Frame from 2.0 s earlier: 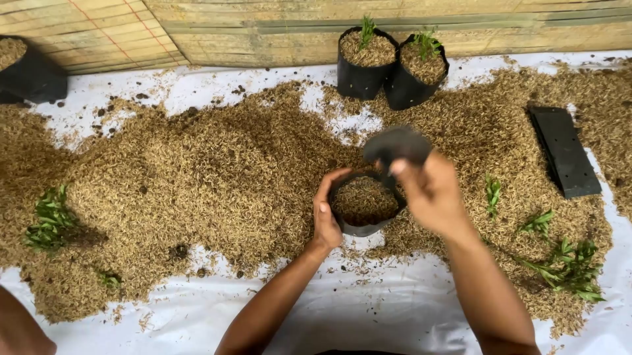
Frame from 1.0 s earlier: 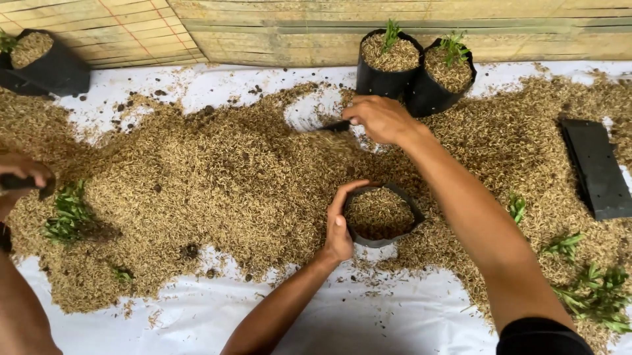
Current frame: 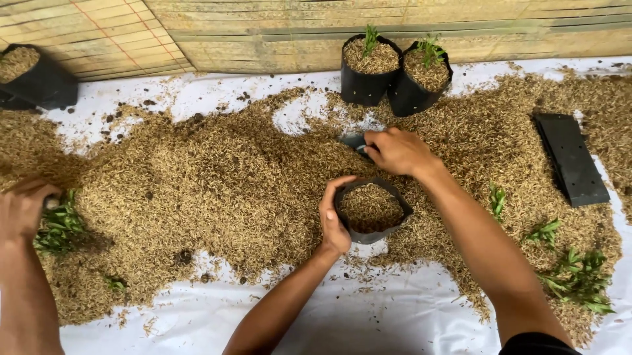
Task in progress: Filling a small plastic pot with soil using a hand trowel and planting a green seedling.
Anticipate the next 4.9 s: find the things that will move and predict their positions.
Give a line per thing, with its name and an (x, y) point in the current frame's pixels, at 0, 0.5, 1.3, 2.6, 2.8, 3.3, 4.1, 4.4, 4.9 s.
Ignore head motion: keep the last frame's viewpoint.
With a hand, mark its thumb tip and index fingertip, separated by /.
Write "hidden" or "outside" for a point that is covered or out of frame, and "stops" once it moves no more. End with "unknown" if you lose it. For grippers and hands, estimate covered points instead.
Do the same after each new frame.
dark hand trowel: (359, 144) (370, 141) (419, 190) (430, 200) (438, 200) (434, 193) (400, 131) (349, 116) (370, 131)
right hand: (373, 156)/(368, 155) (386, 156)/(381, 154) (437, 204)/(427, 189) (450, 211)/(439, 198) (458, 211)/(450, 193) (475, 189)/(473, 192) (426, 145)/(424, 139) (365, 135)/(366, 130) (384, 146)/(379, 140)

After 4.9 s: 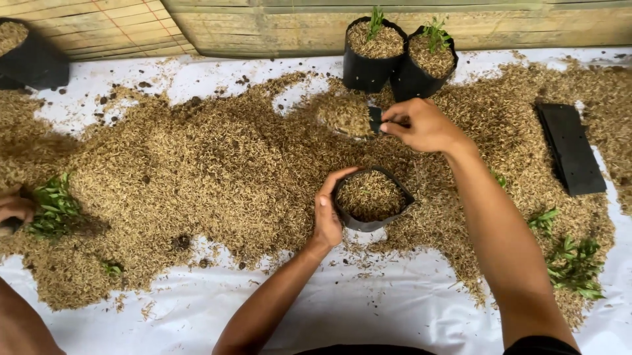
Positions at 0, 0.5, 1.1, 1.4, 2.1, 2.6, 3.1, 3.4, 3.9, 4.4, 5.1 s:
dark hand trowel: (371, 118) (427, 182) (441, 188) (446, 184) (425, 167) (418, 175) (378, 187) (410, 173) (401, 172) (419, 187) (410, 173)
left hand: (318, 195)/(356, 169) (329, 201)/(353, 165) (332, 202)/(357, 166) (331, 202)/(357, 166) (320, 191)/(364, 168) (343, 181)/(358, 170) (343, 187)/(347, 203) (354, 184)/(358, 193) (369, 174)/(378, 187) (368, 236)/(365, 233) (370, 230)/(367, 230)
right hand: (386, 133)/(381, 128) (442, 190)/(431, 183) (461, 194)/(452, 185) (475, 188)/(465, 175) (399, 178)/(396, 171) (393, 180)/(390, 173) (365, 187)/(360, 182) (388, 177)/(384, 170) (393, 173)/(389, 167) (403, 197)/(401, 186) (396, 180)/(396, 172)

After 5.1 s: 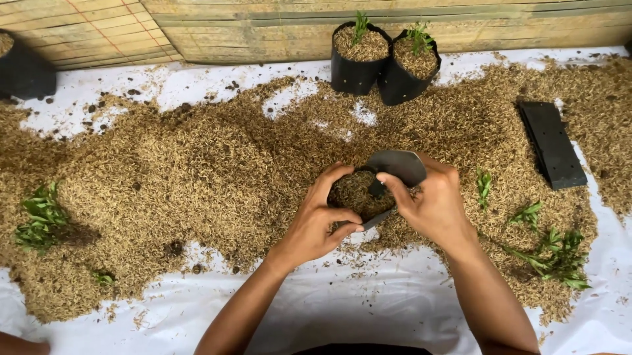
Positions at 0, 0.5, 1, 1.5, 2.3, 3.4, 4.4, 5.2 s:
dark hand trowel: (395, 169) (454, 130) (355, 136) (376, 136) (381, 137) stops
green seedling sprigs: (483, 187) (483, 187) (483, 187) (483, 187) (483, 187) (460, 187) (466, 194) (469, 192)
left hand: (360, 227)/(357, 227) (356, 202)/(358, 199) (363, 207)/(361, 204) (363, 205)/(359, 204) (389, 201)/(386, 201) (452, 218)/(451, 211) (455, 222)/(457, 215) (459, 218)/(458, 209)
right hand: (383, 177)/(383, 169) (431, 143)/(426, 137) (370, 142)/(368, 143) (393, 145)/(392, 129) (496, 219)/(487, 219) (498, 224)/(509, 228) (487, 210)/(492, 229) (472, 242)/(465, 245)

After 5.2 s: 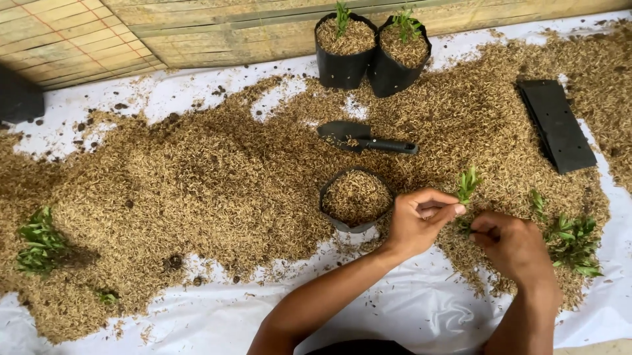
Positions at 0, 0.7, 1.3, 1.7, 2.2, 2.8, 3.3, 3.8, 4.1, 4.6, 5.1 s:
green seedling sprigs: (467, 186) (354, 154) (362, 167) (352, 166) (349, 171) (363, 181) (373, 145) (367, 157) (364, 163) (358, 187) (353, 190)
left hand: (459, 212)/(459, 203) (360, 190)/(353, 181) (362, 193)/(359, 185) (368, 197)/(365, 185) (361, 193)/(359, 186) (365, 198)/(367, 190) (343, 210)/(350, 204) (354, 213)/(355, 211) (353, 214)/(353, 210) (352, 214)/(346, 201) (354, 211)/(346, 199)
right hand: (476, 234)/(469, 237) (377, 201)/(372, 191) (377, 201)/(378, 191) (371, 203)/(380, 193) (367, 213)/(377, 201) (365, 212)/(376, 199) (374, 185)/(372, 179) (370, 188)/(367, 186) (370, 196)/(365, 192) (362, 203)/(356, 196) (359, 202)/(355, 190)

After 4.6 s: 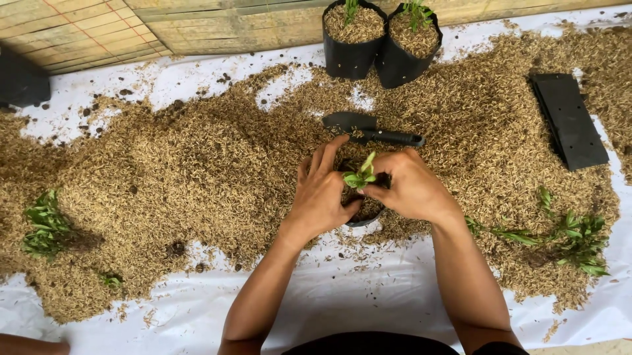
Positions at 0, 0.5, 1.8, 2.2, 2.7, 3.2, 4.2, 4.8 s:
green seedling sprigs: (361, 176) (356, 178) (358, 176) (358, 180) (358, 180) (354, 179) (366, 197) (362, 169)
left hand: (355, 203)/(349, 190) (356, 200)/(349, 188) (356, 191)/(352, 187) (356, 195)/(350, 191) (355, 194)/(350, 189) (343, 205)/(340, 188) (350, 200)/(351, 193) (351, 191)/(353, 187)
right hand: (366, 192)/(359, 185) (362, 191)/(358, 179) (371, 208)/(370, 164) (360, 211)/(361, 175) (347, 210)/(347, 179) (378, 210)/(375, 181) (378, 202)/(366, 191) (369, 190)/(369, 179)

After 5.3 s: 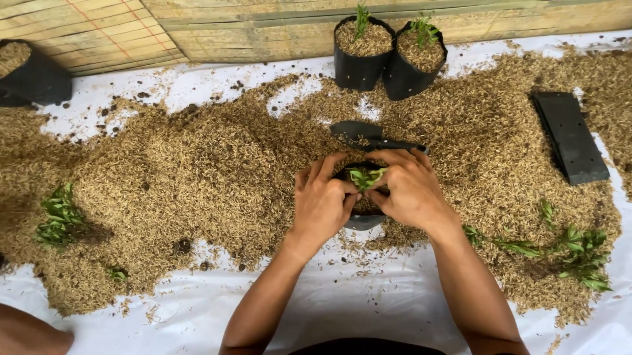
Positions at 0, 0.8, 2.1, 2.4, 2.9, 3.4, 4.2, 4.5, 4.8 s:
dark hand trowel: (373, 136) (372, 136) (364, 133) (401, 142) (441, 179) (406, 164) (413, 157) (431, 160) (398, 130)
left hand: (353, 199)/(355, 197) (349, 202)/(354, 198) (308, 173)/(308, 168) (333, 183)/(340, 176) (359, 198)/(360, 188) (358, 197)/(360, 193) (355, 199)/(358, 187) (352, 208)/(350, 196) (351, 149)/(348, 116)
right hand: (371, 199)/(373, 191) (390, 160)/(391, 150) (386, 141)/(381, 140) (429, 155)/(423, 144) (470, 188)/(471, 169) (438, 164)/(432, 157) (445, 133)/(438, 136) (469, 140)/(474, 140) (435, 118)/(437, 119)

